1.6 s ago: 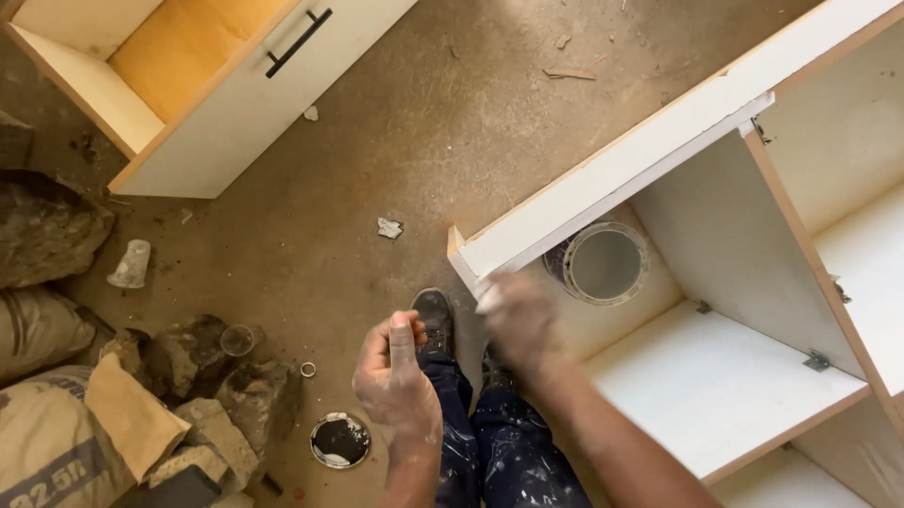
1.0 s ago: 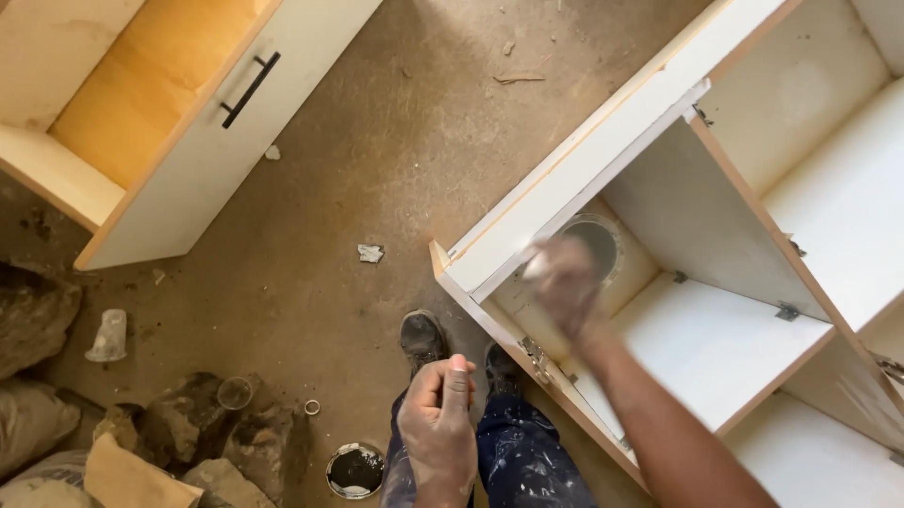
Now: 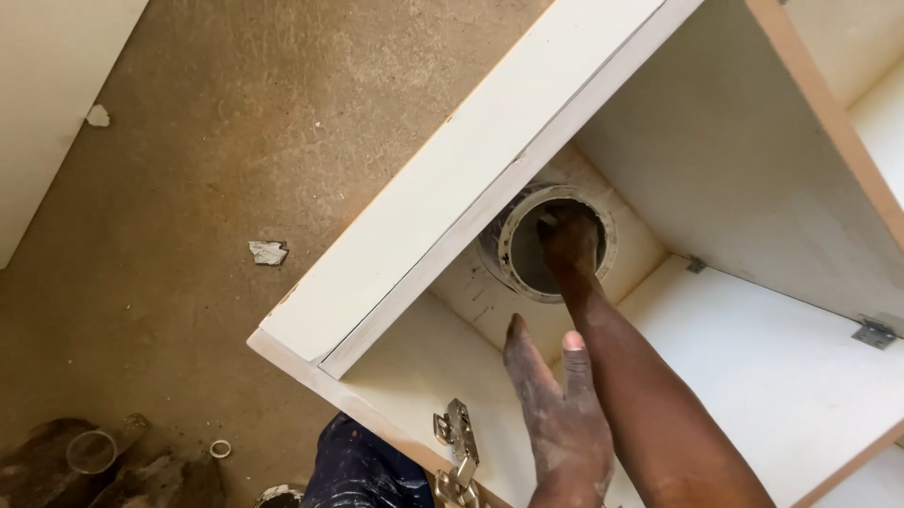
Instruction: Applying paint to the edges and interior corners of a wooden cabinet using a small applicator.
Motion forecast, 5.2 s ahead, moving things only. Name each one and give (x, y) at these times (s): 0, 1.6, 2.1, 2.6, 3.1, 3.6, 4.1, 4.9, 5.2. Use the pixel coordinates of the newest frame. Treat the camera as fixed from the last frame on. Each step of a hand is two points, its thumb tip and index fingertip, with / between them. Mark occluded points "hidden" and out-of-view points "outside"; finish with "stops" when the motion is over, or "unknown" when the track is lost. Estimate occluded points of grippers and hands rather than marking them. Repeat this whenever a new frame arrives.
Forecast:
white balled cloth paint applicator: (548, 220) (542, 221) (540, 266) (529, 258) (552, 270) (643, 241) (775, 17) outside outside
left hand: (566, 333)/(514, 318) (535, 332)/(512, 321) (530, 333)/(511, 322) (542, 329)/(520, 317) (571, 300)/(547, 279) (523, 271)/(533, 259) (533, 252)/(549, 241) (509, 250)/(515, 239) (507, 255)/(513, 241)
right hand: (543, 221)/(542, 211) (540, 224)/(537, 222) (541, 258)/(538, 247) (537, 248)/(535, 252) (553, 246)/(549, 254) (655, 209)/(613, 197) outside (646, 23)/(652, 15) outside

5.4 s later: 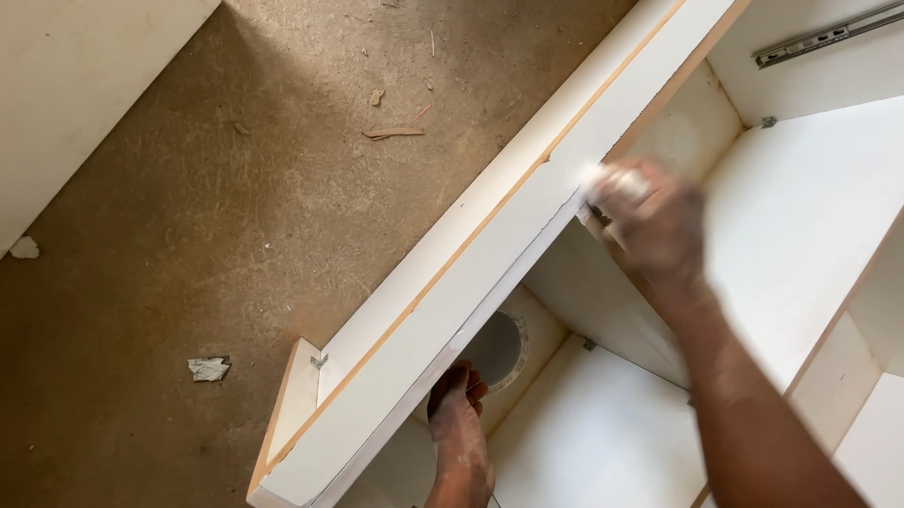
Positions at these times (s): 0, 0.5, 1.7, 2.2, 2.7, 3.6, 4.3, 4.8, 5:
white balled cloth paint applicator: (610, 183) (694, 153) (478, 286) (632, 251) (613, 233) (579, 242) (359, 506) (439, 399) outside
left hand: (460, 376)/(467, 361) (468, 375)/(477, 362) (466, 373)/(482, 364) (473, 369)/(492, 364) (478, 373)/(491, 364) (493, 420)/(501, 390) outside outside/(492, 491) outside/(489, 483)
right hand: (600, 190)/(602, 188) (669, 153)/(688, 132) (475, 298)/(497, 290) (635, 245)/(610, 247) (616, 216)/(613, 209) (564, 247)/(567, 241) (357, 504)/(351, 490) (409, 414)/(427, 404) outside

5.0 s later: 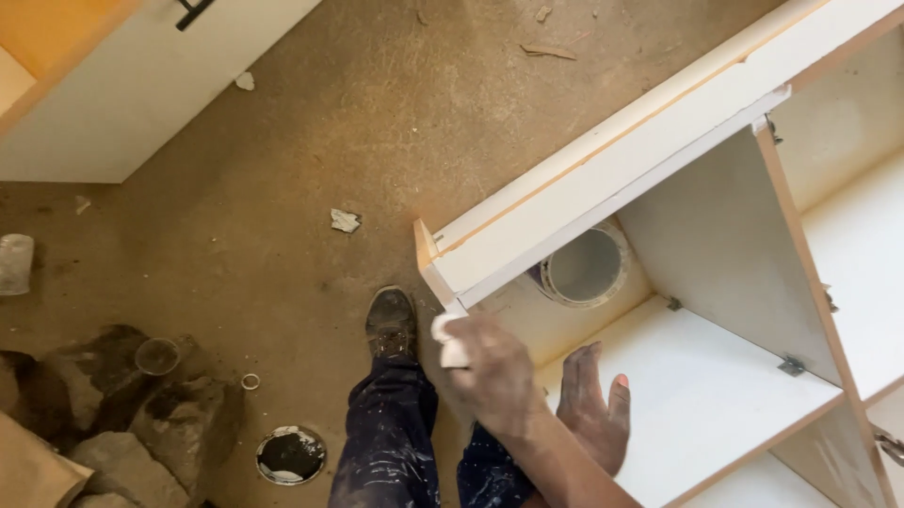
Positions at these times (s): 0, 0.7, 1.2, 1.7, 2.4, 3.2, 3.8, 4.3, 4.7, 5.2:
white balled cloth paint applicator: (451, 339) (778, 107) (644, 259) (637, 302) (582, 244) (573, 258) (568, 262) (583, 268) (638, 368) (569, 459)
left hand: (606, 374)/(592, 344) (635, 286)/(631, 283) (582, 316)/(586, 314) (624, 342)/(626, 342) (611, 320)/(583, 304) (597, 316)/(573, 303) (595, 315)/(574, 304) (601, 329)/(593, 318) (575, 449)/(591, 449) outside/(502, 488)
right hand: (462, 338)/(451, 322) (779, 106)/(782, 99) (643, 253)/(636, 248) (646, 300)/(630, 300) (577, 246)/(576, 242) (586, 263)/(581, 255) (577, 257)/(574, 258) (587, 258)/(594, 262) (643, 345)/(625, 352) (582, 481)/(556, 410)

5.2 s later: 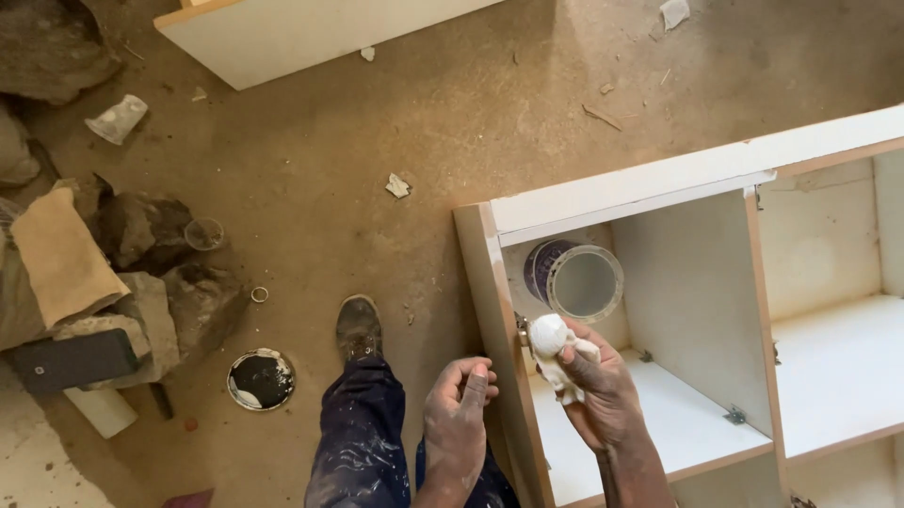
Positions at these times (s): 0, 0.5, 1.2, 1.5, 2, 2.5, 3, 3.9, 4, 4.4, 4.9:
white balled cloth paint applicator: (555, 349) (513, 290) (512, 310) (490, 212) (496, 226) (509, 307) (486, 259) (522, 461) (536, 480) (513, 451) (490, 303)
left hand: (478, 366)/(494, 366) (450, 328)/(460, 325) (446, 308)/(455, 307) (444, 299)/(455, 301) (439, 287)/(451, 289) (443, 301)/(455, 304) (439, 316)/(451, 319) (462, 371)/(461, 362) (442, 360)/(447, 361) (455, 365)/(465, 375) (427, 274)/(426, 294)
right hand: (564, 354)/(552, 320) (507, 294)/(514, 279) (504, 309)/(511, 297) (485, 214)/(492, 203) (488, 229)/(498, 222) (510, 306)/(513, 296) (489, 260)/(495, 258) (526, 449)/(523, 438) (548, 464)/(537, 453) (515, 439)/(514, 431) (482, 302)/(509, 299)

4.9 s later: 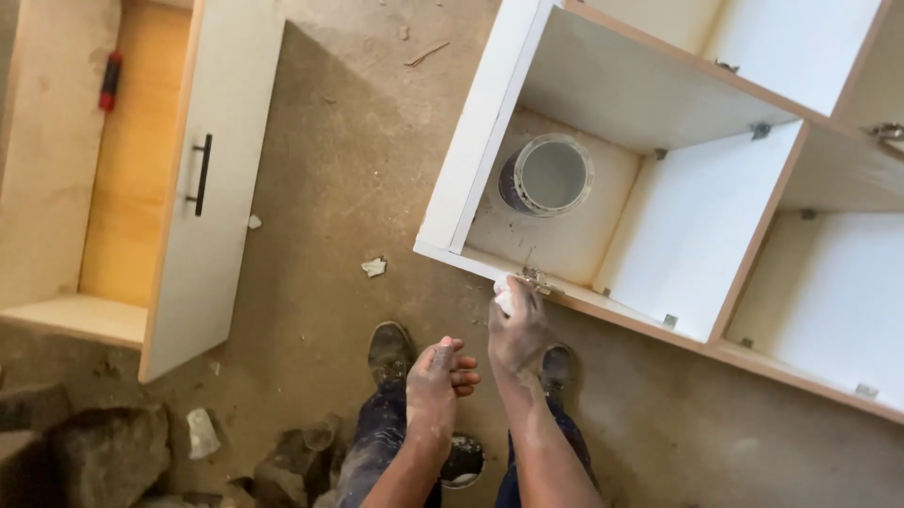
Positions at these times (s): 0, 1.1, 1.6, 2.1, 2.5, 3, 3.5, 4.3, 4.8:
white balled cloth paint applicator: (504, 296) (492, 288) (501, 292) (574, 320) (514, 303) (524, 304) (574, 313) (494, 274) (519, 290)
left hand: (444, 340)/(460, 346) (430, 318)/(448, 329) (433, 317)/(453, 331) (450, 331)/(468, 344) (444, 326)/(464, 341) (469, 331)/(484, 344) (437, 332)/(456, 344) (433, 324)/(451, 337) (439, 322)/(457, 334)
right hand: (499, 302)/(511, 278) (491, 304)/(504, 266) (505, 304)/(517, 269) (577, 326)/(590, 304) (518, 309)/(526, 289) (541, 319)/(534, 284) (580, 313)/(589, 313) (486, 281)/(507, 259) (528, 304)/(519, 275)

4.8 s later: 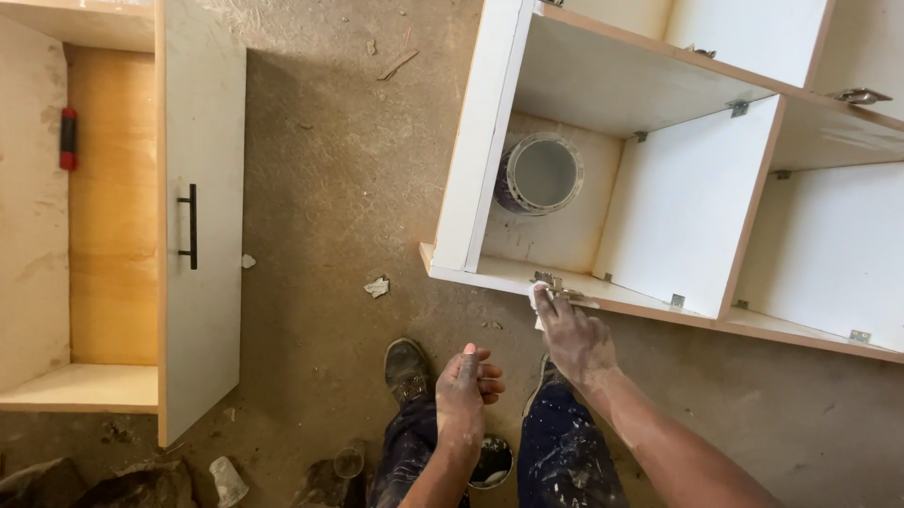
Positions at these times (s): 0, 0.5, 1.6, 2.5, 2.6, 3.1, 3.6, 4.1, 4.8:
white balled cloth paint applicator: (538, 301) (594, 312) (637, 318) (614, 342) (661, 339) (733, 292) (677, 194) (592, 159) (525, 155)
left hand: (468, 346)/(486, 354) (439, 349)/(461, 356) (473, 348)/(490, 356) (568, 357)/(572, 361) (648, 372)/(647, 368) (755, 335)/(741, 310) (721, 249)/(684, 235) (627, 201)/(604, 203) (577, 181)/(563, 194)
right hand: (550, 313)/(536, 285) (600, 326)/(585, 292) (635, 309)/(642, 306) (618, 334)/(618, 325) (662, 338)/(657, 329) (748, 293)/(722, 283) (682, 190)/(681, 191) (588, 159)/(586, 158) (525, 156)/(522, 157)

